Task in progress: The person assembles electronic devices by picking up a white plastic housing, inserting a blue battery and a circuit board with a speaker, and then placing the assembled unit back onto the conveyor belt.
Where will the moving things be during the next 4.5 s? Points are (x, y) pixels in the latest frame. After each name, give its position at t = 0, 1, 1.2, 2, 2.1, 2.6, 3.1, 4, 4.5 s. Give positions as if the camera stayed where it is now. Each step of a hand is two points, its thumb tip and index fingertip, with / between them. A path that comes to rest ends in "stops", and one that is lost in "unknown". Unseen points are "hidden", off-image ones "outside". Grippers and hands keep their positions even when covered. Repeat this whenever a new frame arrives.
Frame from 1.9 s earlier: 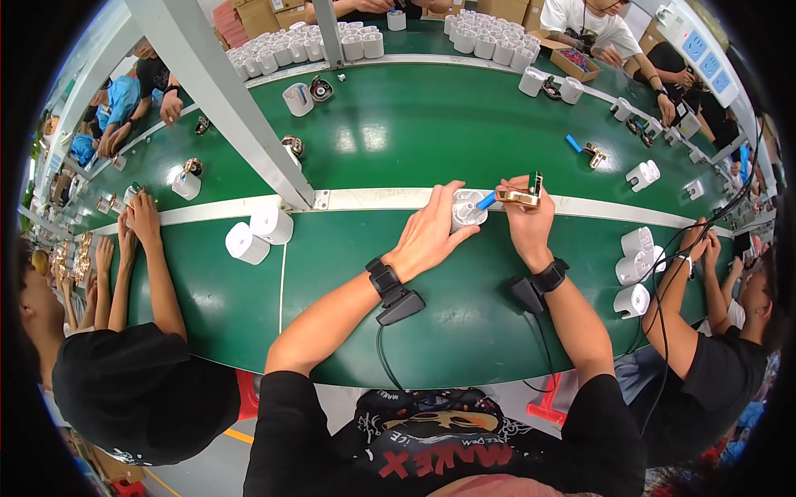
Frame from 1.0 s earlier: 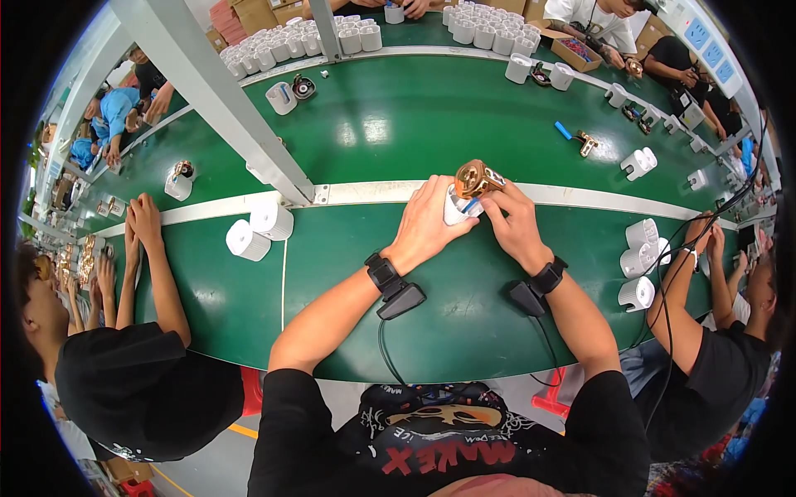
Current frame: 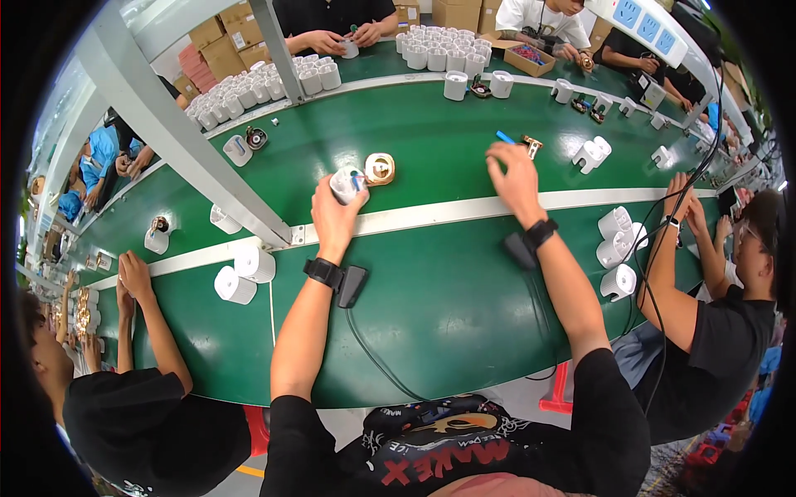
white plastic housing: (347, 184) (203, 209) stops
gold speaker board with blue battery: (378, 169) (219, 212) stops
white plastic housing: (586, 157) (583, 154) (569, 152) (397, 200) (399, 200) (401, 197) (431, 222) stops
gold speaker board with blue battery: (527, 144) (548, 167) (545, 164) (462, 203) (459, 197) (475, 197) (474, 176) (449, 192) (443, 190)
left hand: (365, 196)/(338, 180) (347, 189)/(291, 173) (358, 188)/(307, 172) (409, 213)/(389, 179) (410, 214)/(390, 182) (411, 215)/(390, 183) (435, 245)/(426, 196) (440, 254)/(438, 199) (444, 250)/(422, 176)
right hand: (492, 159)/(492, 151) (567, 158)/(576, 157) (562, 151)/(570, 156) (486, 178)/(485, 184) (493, 193)/(493, 197) (487, 194)/(478, 198) (464, 190)/(459, 180) (447, 220)/(449, 210) (446, 208)/(442, 204)

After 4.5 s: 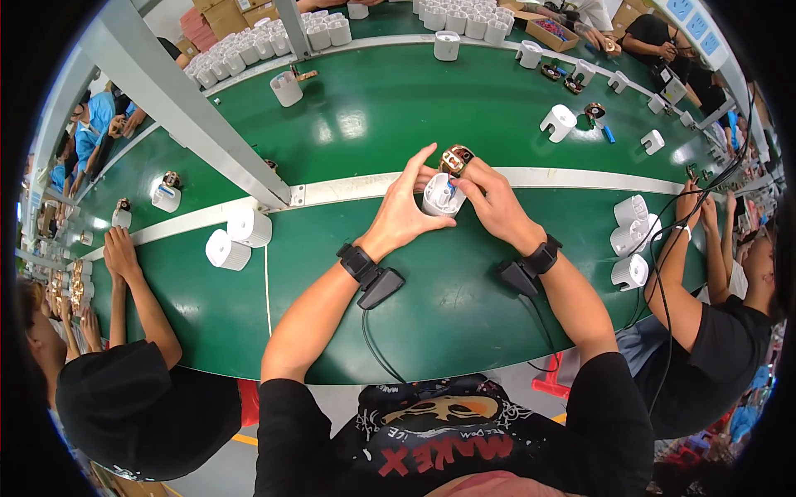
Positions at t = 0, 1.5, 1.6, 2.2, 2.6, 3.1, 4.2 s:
white plastic housing: (443, 196) (314, 150) stops
gold speaker board with blue battery: (455, 162) (309, 128) stops
white plastic housing: (557, 122) (420, 169) (415, 168) (426, 169) (427, 172) (427, 172) (446, 201)
gold speaker board with blue battery: (597, 114) (597, 114) (597, 114) (570, 111) (573, 124) (560, 132) (486, 156)
left hand: (454, 226)/(435, 147) (438, 197)/(412, 152) (433, 192)/(406, 151) (433, 189)/(415, 153) (435, 191)/(416, 155) (434, 190)/(417, 155) (451, 227)/(447, 171)
right hand: (458, 182)/(454, 177) (491, 157)/(485, 157) (509, 147)/(504, 146) (575, 139)/(585, 129) (572, 140)/(578, 136) (555, 147)/(564, 150) (469, 174)/(464, 154)

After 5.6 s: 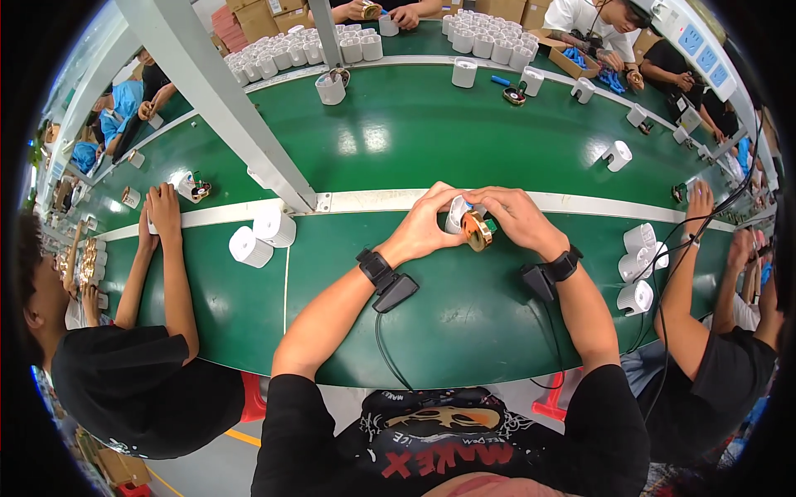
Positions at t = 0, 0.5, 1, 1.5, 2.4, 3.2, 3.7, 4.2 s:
white plastic housing: (458, 216) (466, 201) (385, 154) (238, 169) stops
gold speaker board with blue battery: (478, 229) (474, 210) (396, 140) (333, 136) stops
white plastic housing: (616, 155) (616, 155) (609, 157) (497, 168) (452, 194) stops
left hand: (463, 235)/(471, 197) (454, 218)/(453, 182) (385, 170)/(354, 143) (454, 207)/(424, 148) (458, 214)/(447, 179) unknown
right hand: (484, 199)/(469, 197) (497, 189)/(485, 177) (603, 166)/(616, 158) (514, 177)/(505, 174) (467, 214)/(463, 201) stops

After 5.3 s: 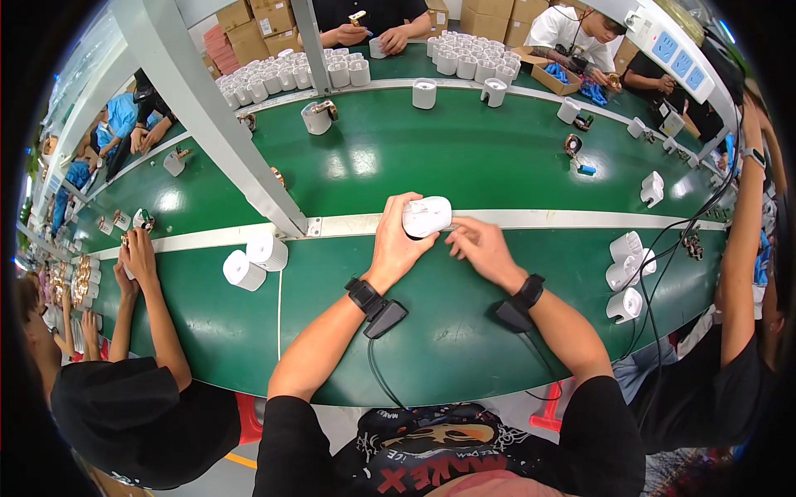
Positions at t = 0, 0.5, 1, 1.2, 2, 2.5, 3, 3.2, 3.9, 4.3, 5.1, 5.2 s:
white plastic housing: (427, 216) (429, 215) (428, 220) (427, 218) (437, 231) (443, 236) (442, 238) (440, 236) (442, 236) (435, 219) (340, 184) (339, 184)
gold speaker board with blue battery: (573, 148) (573, 148) (556, 162) (521, 184) (462, 198) (471, 212) (468, 214) (435, 217) (463, 214) (480, 222) (364, 173) (357, 174)
white plastic housing: (650, 191) (650, 191) (650, 191) (650, 191) (650, 191) (650, 191) (650, 191) (650, 191) (650, 191) (650, 191) (605, 184) (606, 184)
left hand: (433, 233)/(419, 198) (438, 235)/(425, 200) (440, 234)/(426, 199) (439, 235)/(425, 198) (450, 254)/(439, 207) (450, 261)/(443, 216) (451, 264)/(446, 218) (452, 263)/(446, 217) (450, 263)/(443, 216) (440, 239)/(428, 200) (357, 196)/(314, 170) (362, 194)/(320, 169)
right hand: (459, 229)/(451, 217) (581, 178)/(589, 164) (572, 185)/(577, 178) (550, 171)/(543, 170) (472, 202)/(468, 188) (463, 215)/(460, 203) (457, 226)/(454, 214) (457, 221)/(452, 214) (453, 225)/(443, 219) (451, 236)/(443, 209) (595, 190)/(615, 180) (600, 194)/(617, 186)

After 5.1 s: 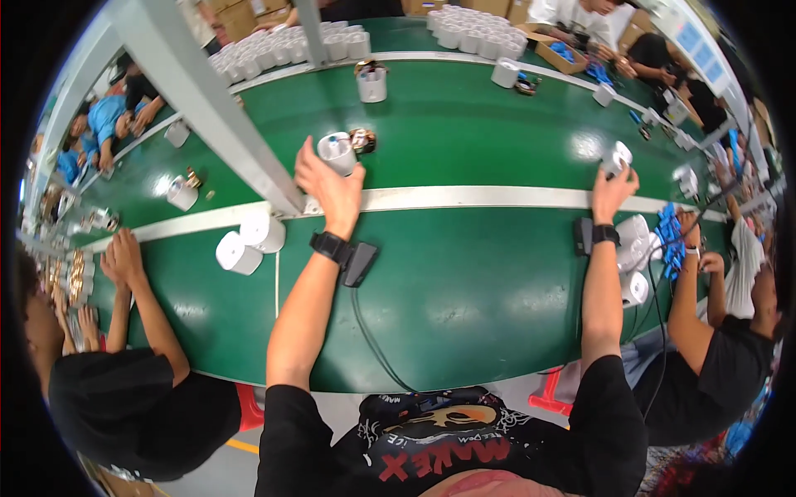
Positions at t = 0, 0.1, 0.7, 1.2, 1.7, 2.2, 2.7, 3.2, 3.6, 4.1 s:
white plastic housing: (336, 153) (331, 153) (233, 175) stops
gold speaker board with blue battery: (362, 140) (355, 141) (301, 154) stops
white plastic housing: (613, 164) (615, 164) (433, 194) (351, 229) (278, 263) stops
white plastic housing: (622, 153) (622, 153) (622, 153) (622, 153) (622, 153) (622, 153) (593, 156) (482, 180) (476, 194) (438, 203)
left hand: (354, 165)/(309, 139) (360, 163)/(316, 138) (386, 174)/(359, 149) (445, 178)/(443, 171) (469, 222)/(470, 209) (421, 200)/(419, 194) (421, 202)/(420, 195) (482, 263)/(483, 256) (486, 276)/(487, 267) (485, 282)/(487, 274)
right hand: (602, 169)/(622, 160) (606, 174)/(624, 167) (468, 200)/(476, 187) (455, 210)/(463, 179) (467, 202)/(463, 192) (605, 173)/(623, 165) (587, 167)/(599, 156) (501, 191)/(507, 164) (496, 207)/(501, 170) (469, 223)/(468, 193)

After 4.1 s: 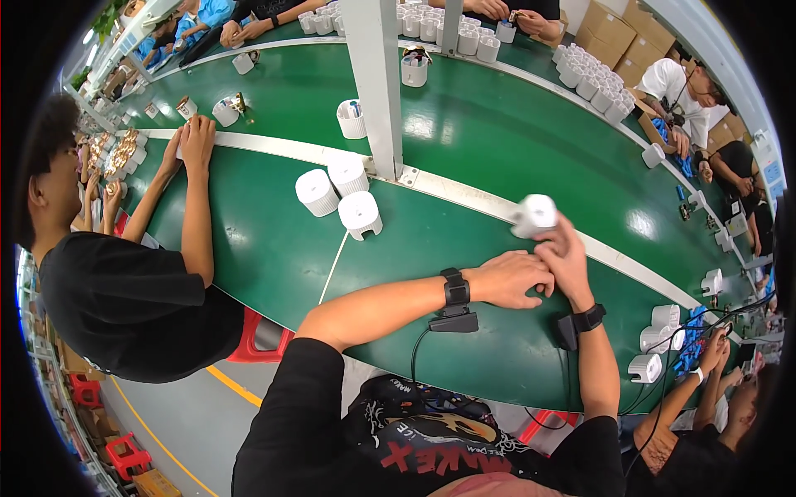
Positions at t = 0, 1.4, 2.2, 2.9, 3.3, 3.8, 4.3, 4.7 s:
white plastic housing: (534, 216) (404, 220) stops
left hand: (535, 302)/(538, 295) (532, 293)/(536, 289) (530, 290)/(534, 286) stops
right hand: (539, 243)/(547, 216) (523, 240)/(515, 234) stops

